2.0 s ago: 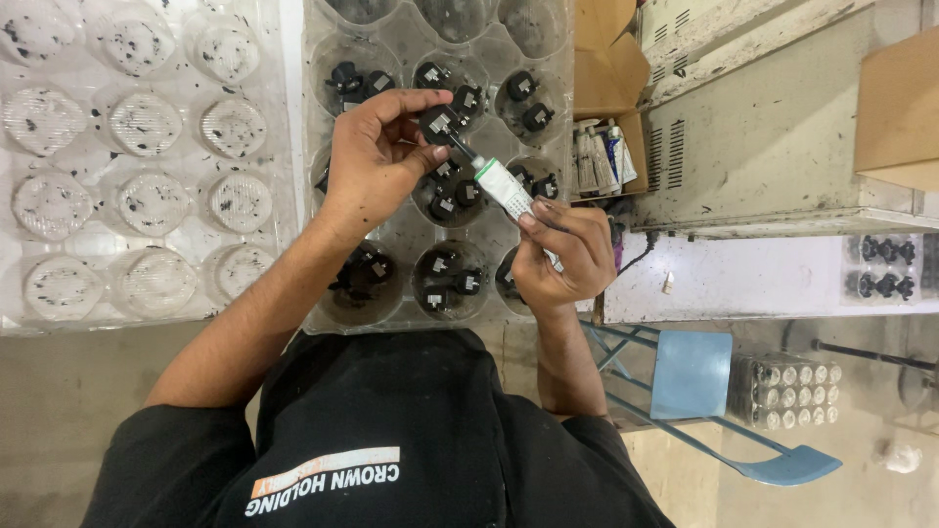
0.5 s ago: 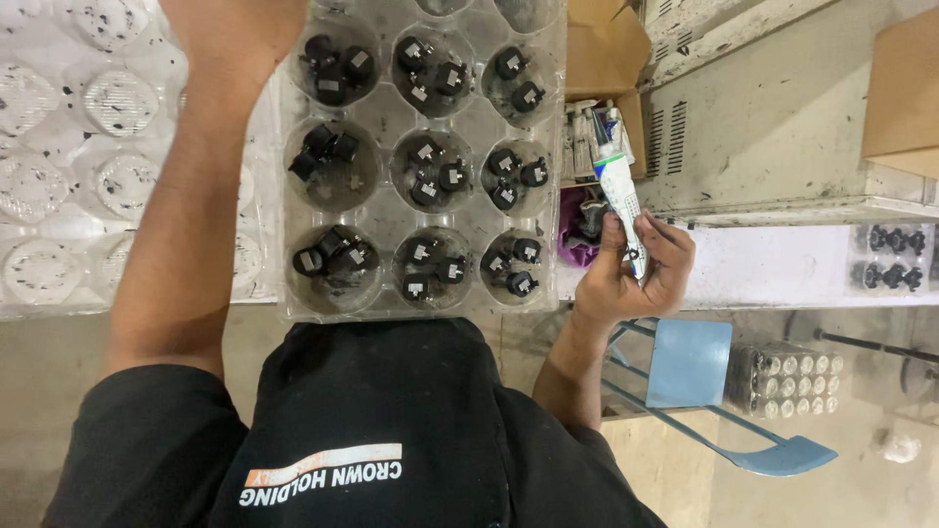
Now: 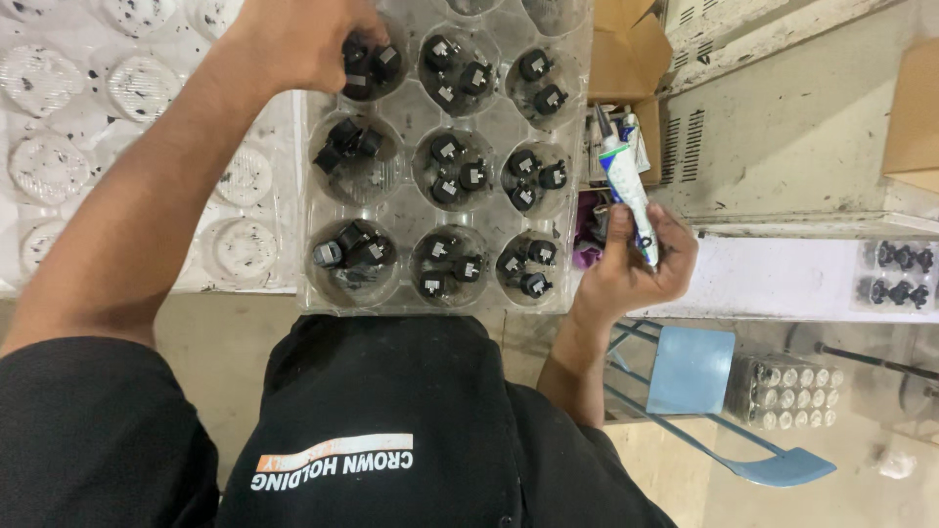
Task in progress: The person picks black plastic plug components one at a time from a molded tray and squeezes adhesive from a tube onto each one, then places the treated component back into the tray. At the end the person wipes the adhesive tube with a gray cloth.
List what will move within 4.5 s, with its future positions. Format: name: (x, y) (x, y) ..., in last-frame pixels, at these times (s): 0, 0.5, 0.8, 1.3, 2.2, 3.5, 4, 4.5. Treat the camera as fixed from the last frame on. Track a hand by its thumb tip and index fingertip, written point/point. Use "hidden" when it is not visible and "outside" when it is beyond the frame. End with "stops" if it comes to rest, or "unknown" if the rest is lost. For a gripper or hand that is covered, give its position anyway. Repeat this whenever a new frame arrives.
white adhesive tube: (627, 183) (583, 156) (510, 120) (499, 131) (499, 147) (500, 161) (549, 158) (592, 172)
black plastic plug: (354, 51) (373, 26) (390, 4) (407, 39) (407, 57) (416, 107) (333, 2) (337, 29)
right hand: (623, 207)/(652, 217) (579, 179)/(608, 167) (507, 137)/(537, 141) (505, 148)/(526, 156) (516, 162)/(524, 174) (516, 176)/(525, 187) (548, 176)/(580, 189) (592, 186)/(622, 199)

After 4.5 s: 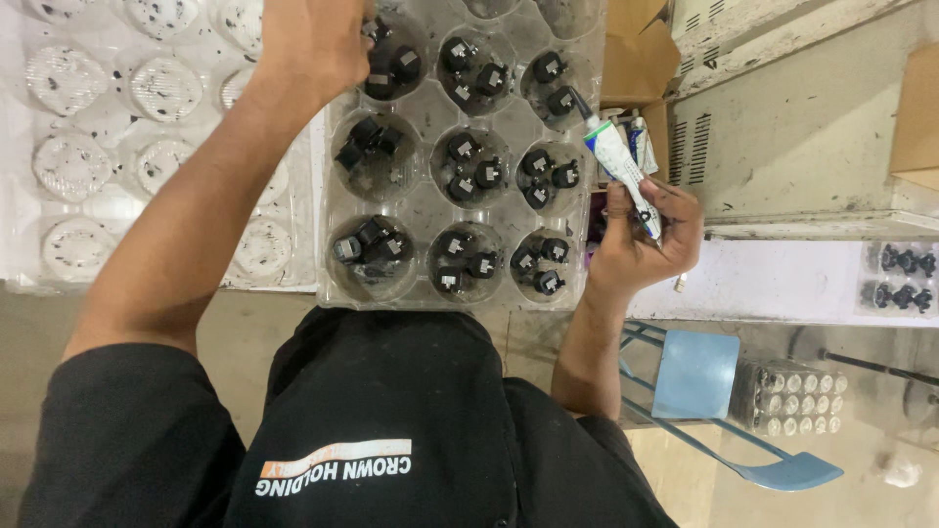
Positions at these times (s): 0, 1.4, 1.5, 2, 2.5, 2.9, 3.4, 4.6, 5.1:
white adhesive tube: (619, 167) (532, 168) (529, 169) (524, 175) (524, 176) (519, 170) (532, 170) (570, 163) (569, 166)
black plastic plug: (379, 84) (446, 73) (446, 78) (447, 95) (444, 92) (453, 104) (463, 122) (371, 49) (368, 70)
left hand: (375, 47)/(369, 15) (453, 106)/(454, 44) (454, 111)/(458, 48) (456, 125)/(461, 64) (456, 127)/(460, 65) (455, 118)/(461, 74) (456, 128)/(477, 108) (383, 69)/(354, 37) (403, 84)/(370, 35)
right hand: (618, 181)/(648, 194) (535, 183)/(560, 198) (535, 184)/(556, 199) (544, 194)/(548, 211) (540, 194)/(546, 210) (535, 186)/(551, 198) (546, 190)/(561, 204) (566, 181)/(600, 196) (567, 184)/(598, 195)

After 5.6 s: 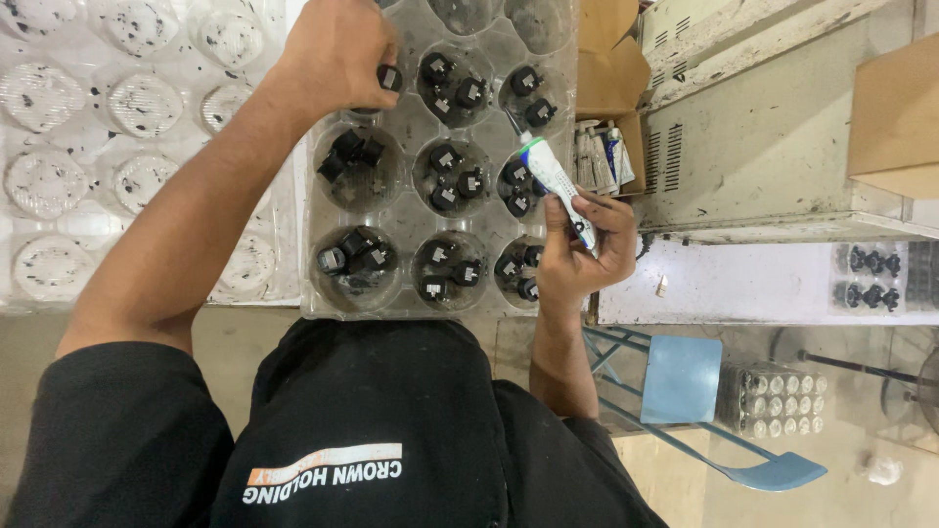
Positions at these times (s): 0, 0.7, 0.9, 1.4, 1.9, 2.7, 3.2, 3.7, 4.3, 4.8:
white adhesive tube: (553, 180) (516, 165) (505, 178) (501, 181) (497, 188) (496, 186) (507, 180) (508, 181) (537, 174) (537, 198)
black plastic plug: (387, 78) (401, 89) (412, 100) (416, 102) (417, 114) (421, 116) (440, 131) (437, 135) (394, 71) (384, 75)
left hand: (396, 102)/(385, 59) (424, 117)/(392, 49) (433, 131)/(420, 73) (423, 132)/(421, 73) (427, 149)/(427, 86) (430, 142)/(428, 90) (432, 144)/(445, 115) (425, 141)/(445, 117) (401, 94)/(384, 44) (385, 90)/(384, 52)
right hand: (553, 196)/(585, 208) (510, 185)/(551, 189) (502, 193)/(537, 206) (508, 199)/(532, 216) (519, 203)/(528, 219) (510, 200)/(526, 216) (517, 199)/(537, 215) (522, 198)/(539, 216) (537, 191)/(572, 209) (537, 213)/(569, 229)

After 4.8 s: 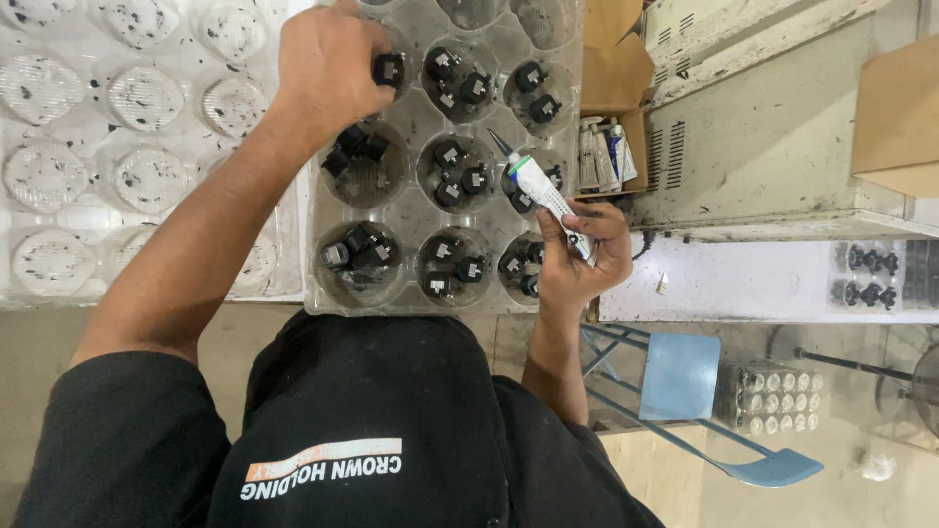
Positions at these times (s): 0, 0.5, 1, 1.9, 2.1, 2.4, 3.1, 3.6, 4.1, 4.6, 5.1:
white adhesive tube: (541, 194) (539, 199) (526, 202) (495, 204) (500, 208) (494, 216) (496, 222) (504, 214) (505, 216) (502, 217) (531, 208)
black plastic plug: (374, 145) hidden hidden (412, 128) (418, 134) (412, 134) (421, 147) (425, 150) (441, 167) (434, 168) (380, 115)
left hand: (389, 83)/(388, 45) (385, 135)/(390, 108) (387, 163)/(386, 135) (429, 159)/(424, 99) (427, 163)/(423, 104) (419, 167)/(419, 109) (427, 178)/(429, 121) (426, 171)/(428, 123) (430, 179)/(445, 155) (422, 176)/(444, 155) (390, 127)/(371, 90)
right hand: (542, 209)/(573, 225) (539, 215)/(568, 228) (527, 218)/(561, 235) (497, 223)/(527, 238) (503, 225)/(535, 245) (499, 228)/(528, 256) (520, 243)/(530, 265) (512, 226)/(537, 251) (518, 232)/(536, 259) (513, 235)/(532, 261) (530, 224)/(563, 250)

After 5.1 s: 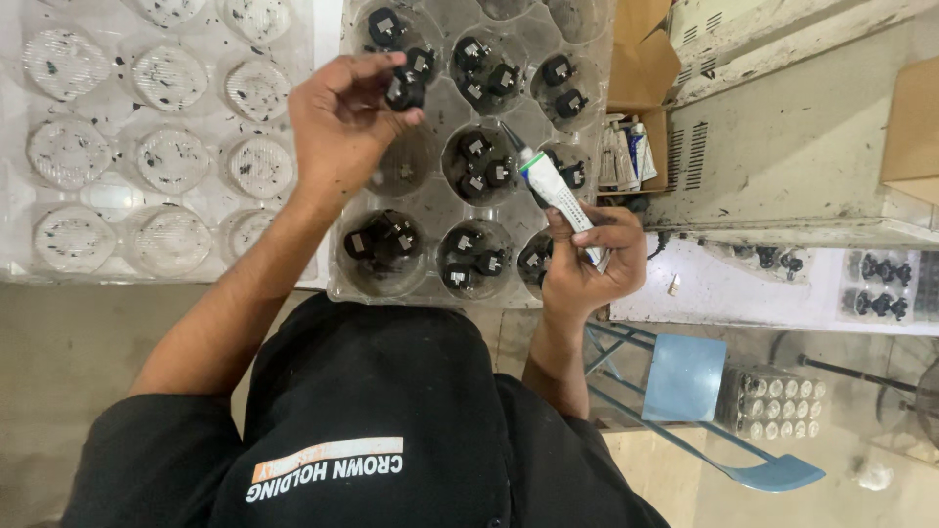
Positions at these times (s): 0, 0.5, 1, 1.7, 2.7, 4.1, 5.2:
white adhesive tube: (555, 192) (556, 211) (604, 242) (655, 299) (571, 286) (524, 285) (531, 271)
black plastic plug: (405, 91) (391, 148) (416, 167) stops
black plastic plug: hidden hidden hidden (404, 167) (487, 216) (443, 217) (456, 228)
left hand: (414, 103)/(398, 63) (393, 160)/(396, 126) (417, 188)/(424, 141) (395, 178)/(381, 157) (479, 228)/(466, 169) (449, 237)/(449, 182) (448, 233)/(464, 201)
right hand: (552, 209)/(586, 236) (555, 225)/(583, 249) (601, 252)/(630, 274) (652, 307)/(679, 325) (573, 296)/(607, 323) (533, 292)/(565, 335) (535, 278)/(569, 319)

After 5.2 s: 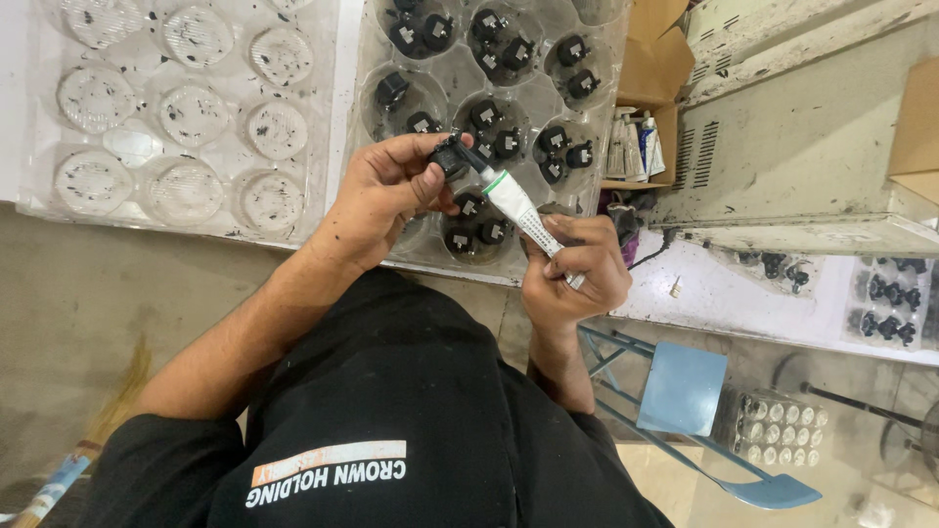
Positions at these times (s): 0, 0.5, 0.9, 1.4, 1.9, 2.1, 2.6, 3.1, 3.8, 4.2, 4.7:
white adhesive tube: (522, 214) (564, 212) (548, 221) (570, 239) (596, 245) (561, 215) (526, 212) (523, 218) (526, 221) stops
black plastic plug: (449, 158) (380, 98) (389, 133) (390, 143) stops
black plastic plug: (392, 89) (392, 89) (392, 89) (390, 100) (412, 81) (422, 72) (452, 124) (451, 131) (455, 134) (464, 140) (465, 159)
left hand: (442, 169)/(460, 141) (388, 119)/(377, 78) (400, 152)/(364, 133) (381, 101)/(418, 95) unknown
right hand: (526, 223)/(556, 263) (560, 224)/(595, 260) (546, 234)/(579, 266) (566, 252)/(595, 281) (590, 263)/(615, 293) (553, 238)/(595, 263) (528, 226)/(561, 262) (534, 230)/(556, 263) stops

